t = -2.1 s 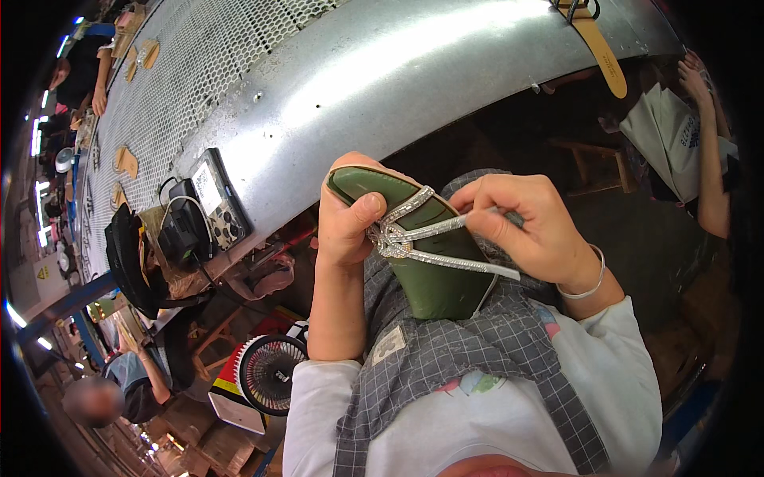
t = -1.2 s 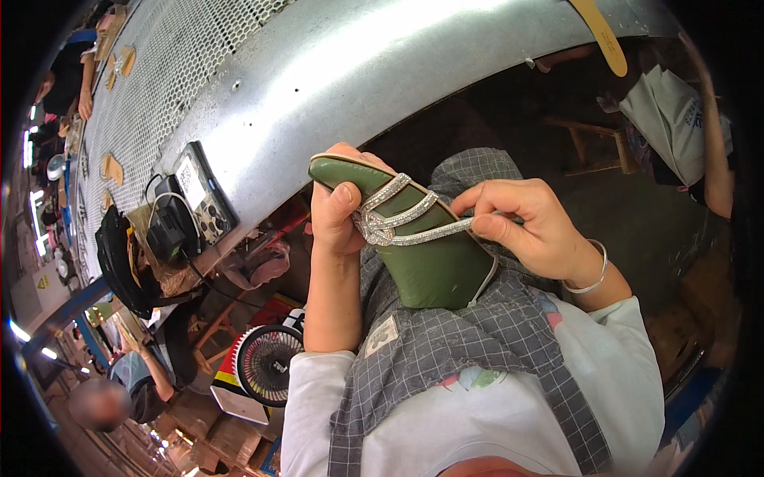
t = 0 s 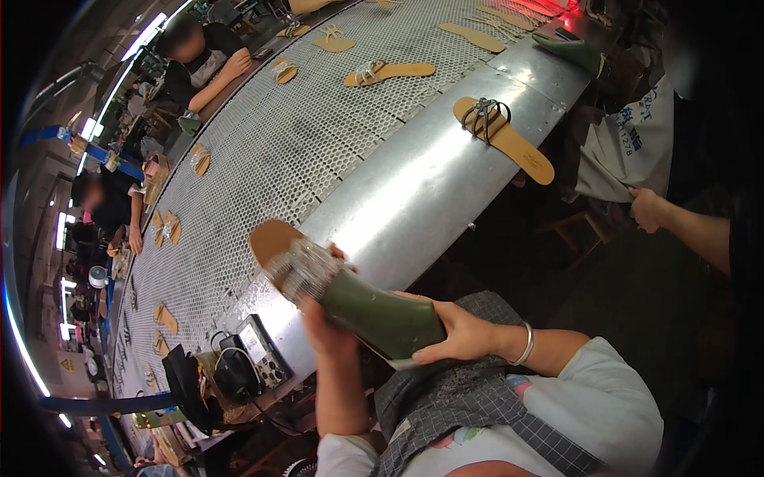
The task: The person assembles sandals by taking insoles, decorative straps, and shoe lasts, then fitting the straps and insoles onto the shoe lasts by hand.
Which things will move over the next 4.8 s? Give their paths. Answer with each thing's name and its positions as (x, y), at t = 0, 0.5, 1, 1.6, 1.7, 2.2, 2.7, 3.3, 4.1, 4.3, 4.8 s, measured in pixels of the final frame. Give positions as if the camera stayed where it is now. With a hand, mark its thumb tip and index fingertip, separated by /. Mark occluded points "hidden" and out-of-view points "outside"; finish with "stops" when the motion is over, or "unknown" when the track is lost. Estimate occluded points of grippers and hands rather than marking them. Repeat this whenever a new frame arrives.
green shoe last: (370, 312) (382, 233) (354, 237) stops
tan sandal with rhinestone straps: (298, 265) (214, 228) stops
left hand: (300, 272)/(300, 241) (249, 237)/(241, 238) (262, 227)/(251, 229) (265, 234)/(254, 231) (254, 241)/(245, 237) (250, 245)/(242, 241) (253, 240)/(245, 236) (261, 232)/(252, 229) (269, 228)/(262, 223) (274, 225)/(267, 219) (245, 79)/(221, 56)
right hand: (416, 356)/(392, 305) (433, 287)/(419, 231) (480, 207)/(481, 195) (474, 230)/(479, 228) (459, 235)/(464, 232) (457, 243)/(459, 248) (495, 205)/(495, 218) (461, 283)/(465, 287) (379, 358)/(374, 350) (379, 353)/(373, 344) (376, 348)/(369, 336)

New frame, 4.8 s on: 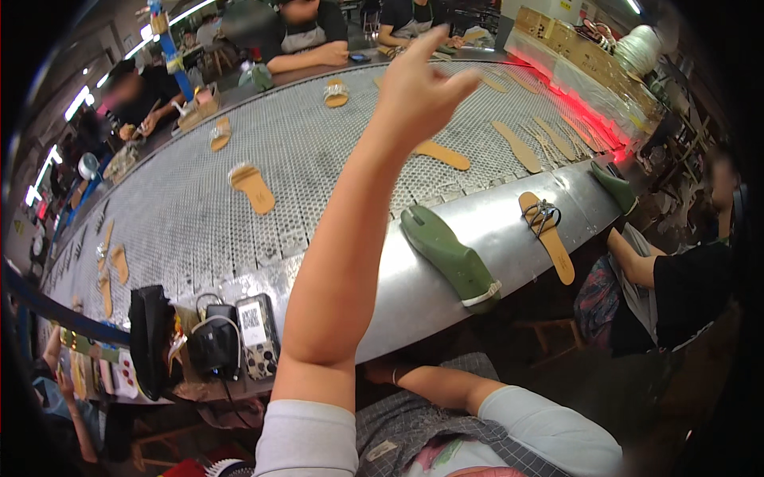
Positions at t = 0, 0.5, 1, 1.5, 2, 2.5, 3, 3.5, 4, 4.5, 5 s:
left hand: (469, 91)/(438, 53) (342, 214)/(336, 229) (349, 213)/(338, 236) (352, 213)/(341, 234) (353, 214)/(343, 233) (356, 213)/(347, 233) (360, 213)/(350, 232) stops
right hand: (359, 374)/(355, 362) (356, 381)/(354, 364) (356, 394)/(353, 375) (355, 396)/(350, 378) (354, 395)/(349, 378) (354, 396)/(349, 380) (355, 401)/(349, 386) (355, 395)/(349, 381) (353, 392)/(346, 380) (358, 397)/(340, 378) (342, 386)/(334, 376)

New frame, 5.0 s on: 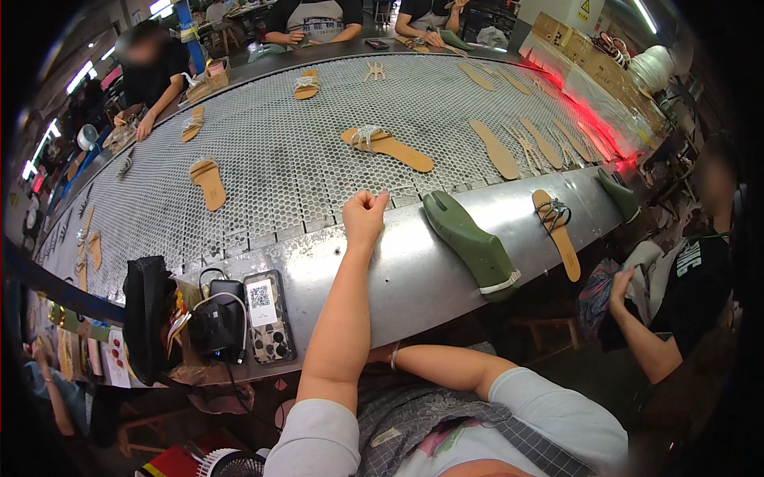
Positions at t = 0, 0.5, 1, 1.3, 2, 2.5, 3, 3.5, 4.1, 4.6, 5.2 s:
left hand: (385, 195)/(374, 212) (386, 196)/(374, 213) (400, 193)/(387, 206) (402, 196)/(392, 206) (380, 190)/(372, 204) (395, 197)/(386, 211) (397, 193)/(387, 205) (397, 182)/(386, 197) (399, 184)/(388, 196) (406, 192)/(394, 203) (419, 188)/(408, 199)
right hand: (345, 369)/(336, 359) (440, 344)/(439, 332) (562, 203)/(557, 192) (552, 173)/(544, 165) (631, 237)/(627, 228) (637, 196)/(630, 182) (594, 296)/(601, 290) (503, 382)/(503, 384) (573, 269)/(569, 259) (704, 303)/(706, 258) (493, 169)/(494, 163)

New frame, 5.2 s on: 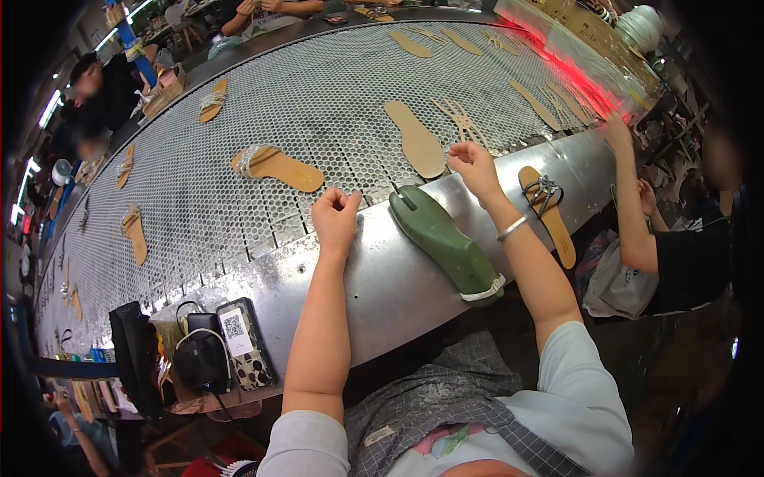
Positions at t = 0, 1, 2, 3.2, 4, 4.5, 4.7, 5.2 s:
tan insole: (414, 138) (348, 203) (376, 211) (390, 207) (397, 204) (406, 202) (404, 201) (412, 198)
knotted rhinestone strap piece: (462, 123) (462, 123) (431, 126) (435, 134) (441, 133) (447, 133) (448, 131) (488, 117)
left hand: (356, 195)/(344, 210) (349, 204)/(343, 204) (374, 218)/(376, 205) (415, 220)/(390, 177) (423, 217)/(402, 175) (426, 216)/(411, 178) (426, 214)/(407, 174) (435, 211)/(418, 172)
right hand: (445, 159)/(448, 149) (431, 148)/(436, 139) (454, 135)/(454, 135) (464, 135)/(464, 135) (471, 134)/(471, 132) (474, 133)/(473, 131) (475, 131)/(475, 130) (517, 126)/(516, 125)

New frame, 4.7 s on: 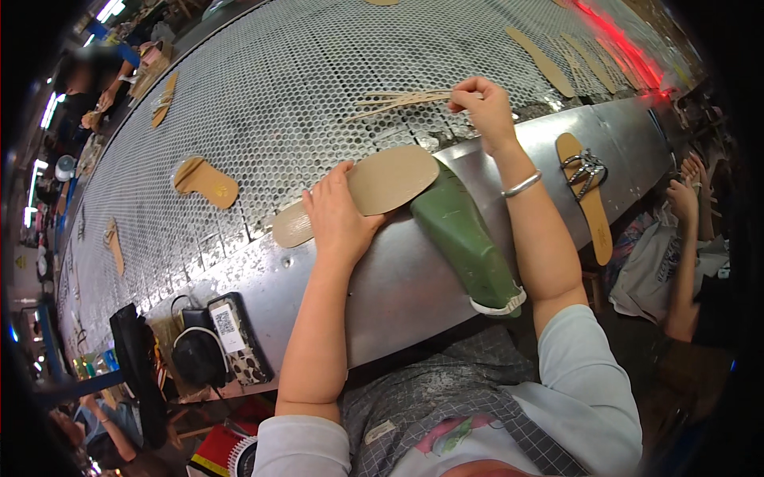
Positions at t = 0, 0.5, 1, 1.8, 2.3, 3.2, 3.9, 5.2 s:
green shoe last: (468, 241) (468, 241) (468, 241) (502, 256) (396, 303) (483, 333) (486, 340) (528, 370)
tan insole: (361, 192) (371, 188) (352, 165) (369, 367) (422, 392) (475, 355) hidden (510, 391)
knotted rhinestone strap piece: (409, 99) (458, 76) (539, 208) (539, 208) (539, 208) (531, 191) (514, 399) (544, 396)
left hand: (382, 212)/(351, 164) (393, 209)/(367, 159) (381, 167)/(326, 132) (345, 363)/(387, 322) (342, 349)/(394, 294) (477, 370)/(505, 314) (469, 400)/(475, 392) (517, 405)/(525, 332)
right hand: (453, 95)/(453, 93) (511, 88)/(511, 86) (629, 228)/(644, 210) (519, 346)/(531, 300) (545, 408)/(551, 403) (525, 178)/(529, 170) (564, 346)/(532, 331) (525, 338)/(504, 354)

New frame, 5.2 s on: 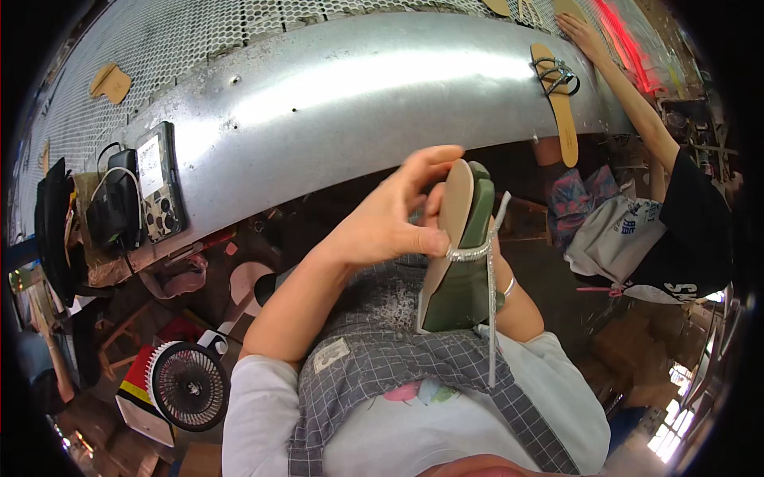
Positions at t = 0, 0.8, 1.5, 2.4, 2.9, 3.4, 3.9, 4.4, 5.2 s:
green shoe last: (463, 256) (468, 250) (480, 240) (446, 225) (397, 240) (396, 256) (398, 274) (393, 262) (349, 176)
tan insole: (444, 244) (453, 227) (461, 217) (439, 216) (422, 201) (414, 213) (405, 241) (405, 226) (374, 127)
knotted rhinestone strap piece: (488, 244) (495, 225) (501, 228) (461, 214) (389, 238) (388, 254) (391, 266) (381, 246) (318, 170)
left hand: (455, 241)/(461, 170) (421, 242)/(415, 254) (470, 323)/(454, 320) (430, 193)/(415, 116) (391, 187)/(366, 156) (372, 218)/(378, 188) (376, 242)/(384, 204) (338, 210)/(353, 192) (244, 118)/(277, 108)
right hand: (462, 188)/(437, 204) (476, 188)/(455, 186) (483, 188)/(458, 187) (488, 159)/(459, 165) (445, 180)/(443, 199) (434, 223)/(416, 204) (415, 244)/(403, 246) (451, 263)/(449, 262) (406, 236)/(423, 171)

